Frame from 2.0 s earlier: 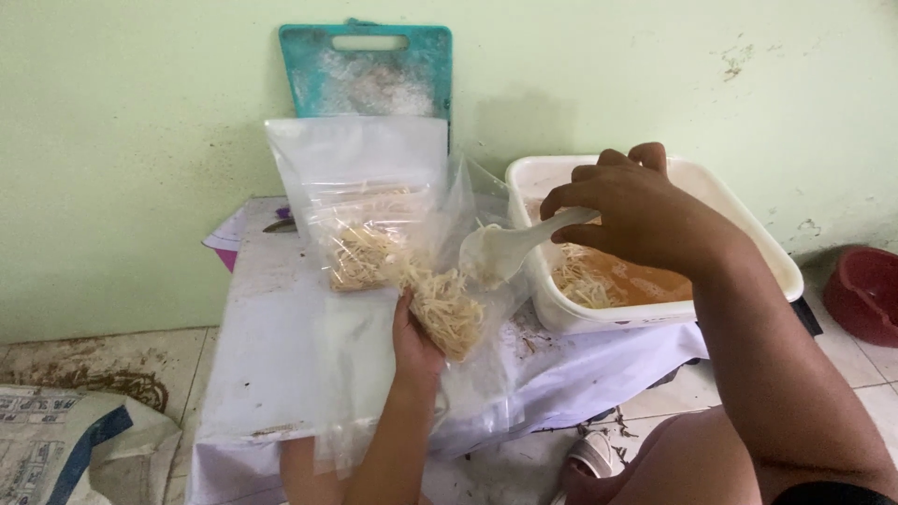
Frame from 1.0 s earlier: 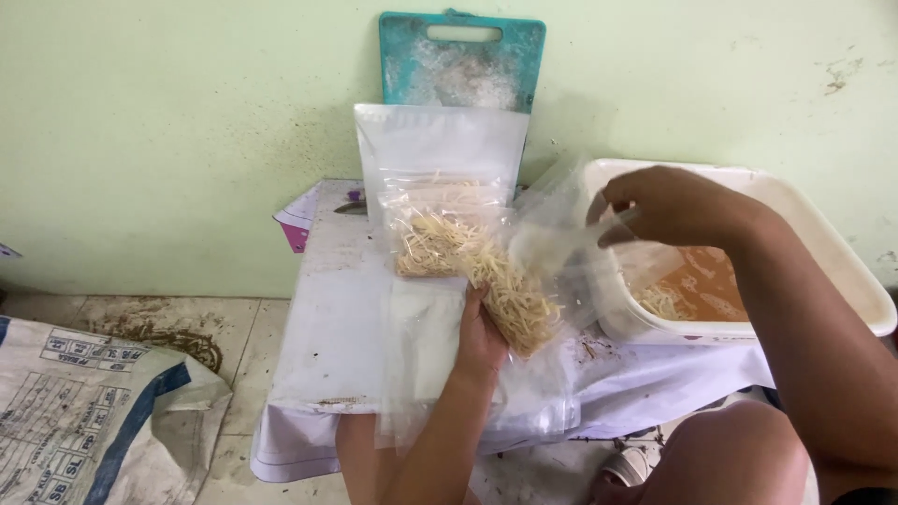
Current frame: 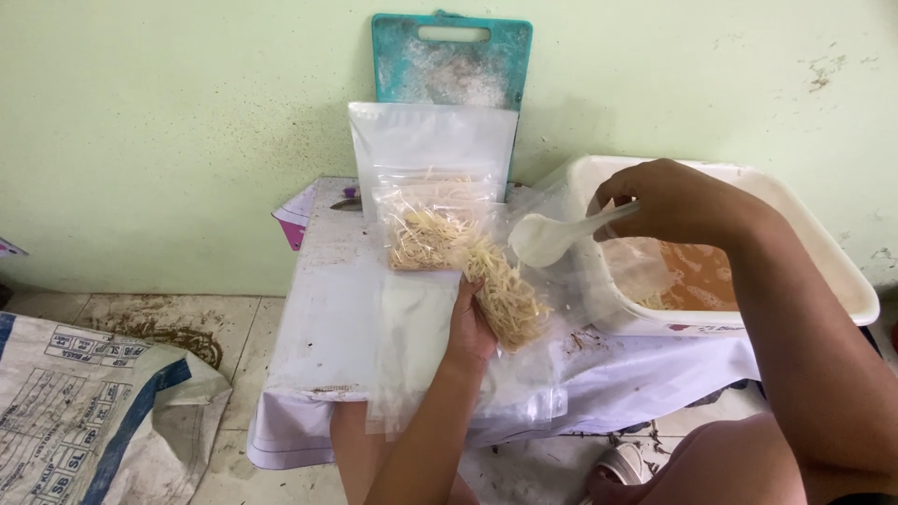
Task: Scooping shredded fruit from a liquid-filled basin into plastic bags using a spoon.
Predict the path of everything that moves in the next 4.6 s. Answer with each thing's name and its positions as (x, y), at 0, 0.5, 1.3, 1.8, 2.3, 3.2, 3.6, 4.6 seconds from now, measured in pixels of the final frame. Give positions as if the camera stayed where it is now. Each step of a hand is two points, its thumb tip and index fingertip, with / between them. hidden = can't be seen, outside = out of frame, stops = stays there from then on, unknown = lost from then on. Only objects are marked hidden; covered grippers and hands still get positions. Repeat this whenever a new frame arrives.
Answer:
white plastic spoon: (564, 233) (689, 173) (656, 291) stops
plastic bag of shredded fruit: (516, 276) (513, 275) (491, 252) (500, 233) (515, 250) (523, 298) (518, 320) (519, 314)
left hand: (480, 283)/(482, 261) (473, 282)/(483, 268) (449, 261)/(454, 252) (457, 246)/(460, 233) (477, 271)/(443, 255) (478, 359)/(469, 331) (485, 374)/(476, 341) (478, 335)/(476, 337)
right hand: (602, 236)/(601, 223) (760, 193)/(755, 163) (687, 330)/(680, 294) (512, 403)/(497, 364) (533, 326)/(528, 288) (544, 353)/(538, 324) (537, 377)/(526, 348) (548, 338)/(555, 333)

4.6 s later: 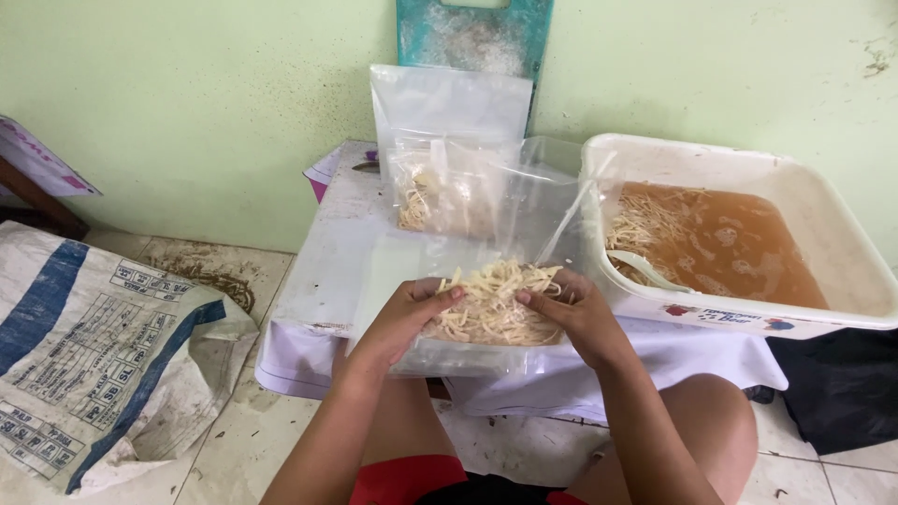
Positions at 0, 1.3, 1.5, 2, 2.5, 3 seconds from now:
plastic bag of shredded fruit: (500, 278) (485, 298) (487, 330) (514, 301) (506, 287) (463, 271)
left hand: (458, 294)/(459, 297) (422, 279)/(438, 263) (408, 294)/(418, 290) (443, 285)/(454, 254) (514, 317)/(482, 264) (442, 278)/(423, 265)
right hand: (522, 301)/(532, 300) (551, 282)/(531, 261) (572, 290)/(550, 284) (573, 281)/(550, 282) (561, 270)/(550, 260) (503, 283)/(530, 249)

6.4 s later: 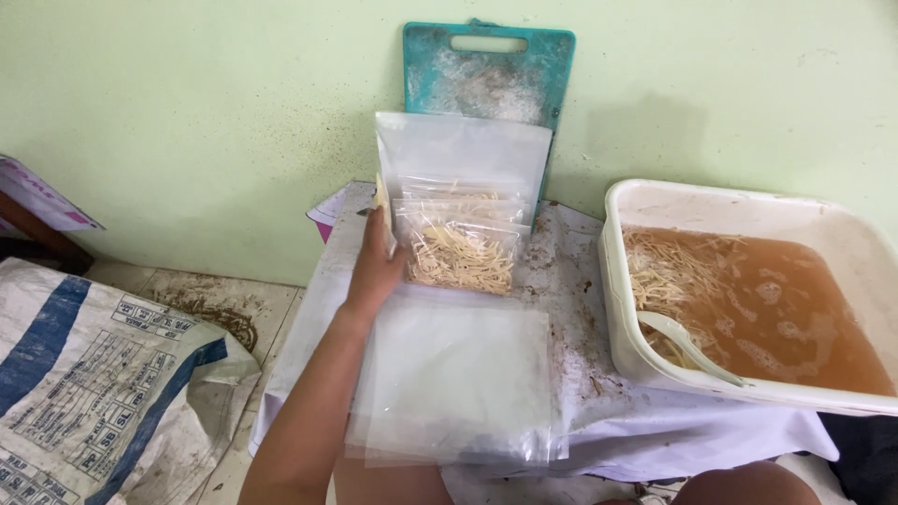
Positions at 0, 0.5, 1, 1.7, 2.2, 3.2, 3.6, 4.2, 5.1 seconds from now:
plastic bag of shredded fruit: (383, 210) (378, 210) (375, 249) stops
empty clear plastic bag: (457, 376) (457, 376) (457, 376) (457, 376) (457, 376) (461, 389) (437, 351) (480, 398) (464, 390)
left hand: (407, 242)/(381, 204) (402, 262)/(370, 206) (498, 457)/(480, 371) (477, 421)/(481, 382) (480, 423)/(487, 396) (493, 436)/(501, 413) (392, 346)/(409, 338) (516, 462)/(531, 461) (547, 451)/(547, 441)

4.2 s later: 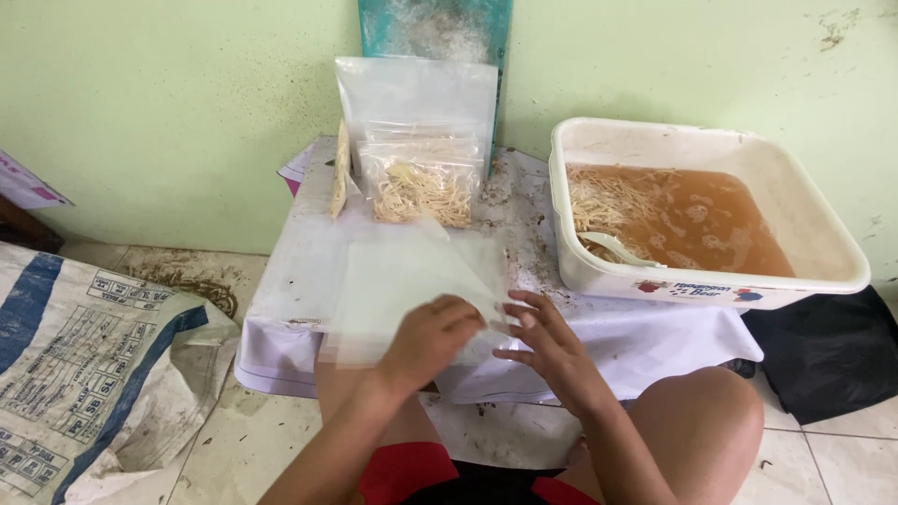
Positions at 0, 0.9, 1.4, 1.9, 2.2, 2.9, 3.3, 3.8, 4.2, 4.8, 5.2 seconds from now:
empty clear plastic bag: (442, 292) (430, 297) (460, 281) (502, 243) (502, 247) (544, 263) (520, 257) (518, 279) (520, 263) (513, 293) (501, 303)
left hand: (470, 327)/(482, 322) (500, 327)/(501, 324) (460, 272)/(467, 263) (512, 302)/(464, 247) (508, 286)/(494, 242) (528, 314)/(526, 264) (517, 309)/(525, 285) (509, 302)/(443, 241) (478, 294)/(442, 243) (488, 284)/(484, 282) (471, 265)/(462, 282)
right hand: (525, 320)/(508, 294) (504, 321)/(504, 331) (526, 298)/(510, 271) (543, 287)/(514, 276) (535, 280)/(488, 275) (544, 266)/(503, 248) (513, 298)/(504, 270) (617, 285)/(511, 271) (544, 296)/(526, 289) (548, 292)/(549, 310) (559, 292)/(533, 311)

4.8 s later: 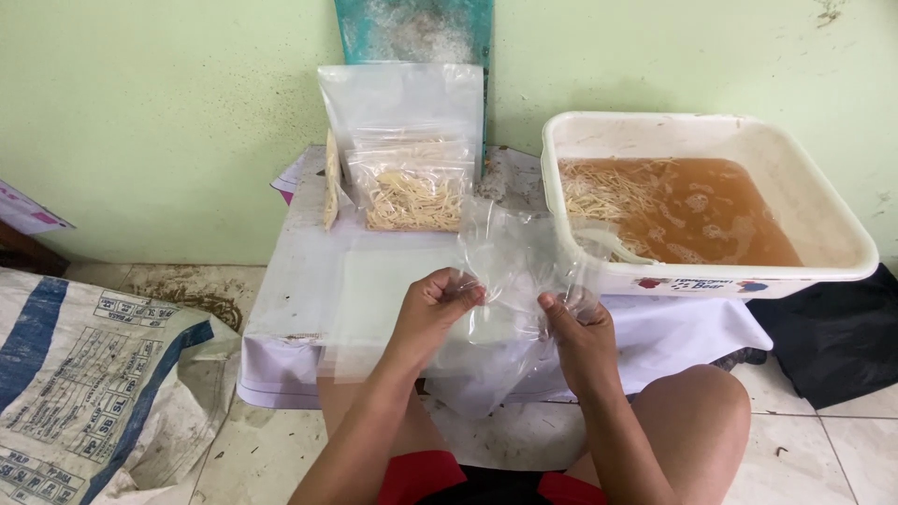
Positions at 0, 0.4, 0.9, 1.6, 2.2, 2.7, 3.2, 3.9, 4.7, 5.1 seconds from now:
empty clear plastic bag: (512, 297) (500, 308) (494, 304) (509, 297) (523, 288) (509, 280) (478, 263) (487, 291) (481, 289) (493, 282)
left hand: (484, 291)/(481, 290) (467, 272)/(458, 290) (462, 305)/(456, 259) (490, 281)/(463, 259) (493, 282)/(497, 288) (469, 273)/(472, 281) (442, 272)/(454, 283) (431, 261)/(446, 269) (435, 266)/(448, 252) (438, 267)/(451, 246)
right hand: (547, 297)/(550, 314) (557, 298)/(532, 317) (532, 300)/(537, 294) (590, 296)/(543, 290) (644, 286)/(547, 246) (639, 286)/(544, 252) (506, 315)/(510, 291) (555, 291)/(538, 282) (528, 283)/(518, 265) (515, 306)/(523, 288)

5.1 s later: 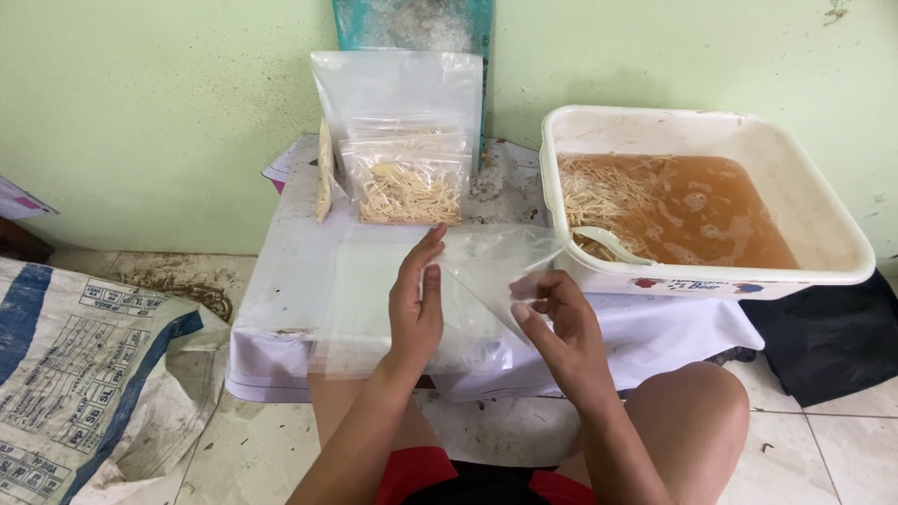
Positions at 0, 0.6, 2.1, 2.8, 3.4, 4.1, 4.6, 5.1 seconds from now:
empty clear plastic bag: (491, 281) (486, 294) (513, 297) (498, 328) (491, 329) (470, 267) (462, 267) (474, 255)
left hand: (435, 264)/(448, 242) (447, 267)/(456, 246) (458, 317)/(460, 317) (379, 336)/(347, 301) (427, 295)/(430, 294) (405, 216)/(414, 220) (416, 202)/(423, 206) (418, 205)/(413, 193)
right hand: (514, 306)/(522, 287) (510, 343)/(504, 318) (618, 286)/(593, 278) (618, 288)/(611, 283) (584, 292)/(574, 285) (561, 316)/(554, 307) (546, 355)/(537, 327) (563, 252)/(551, 257)

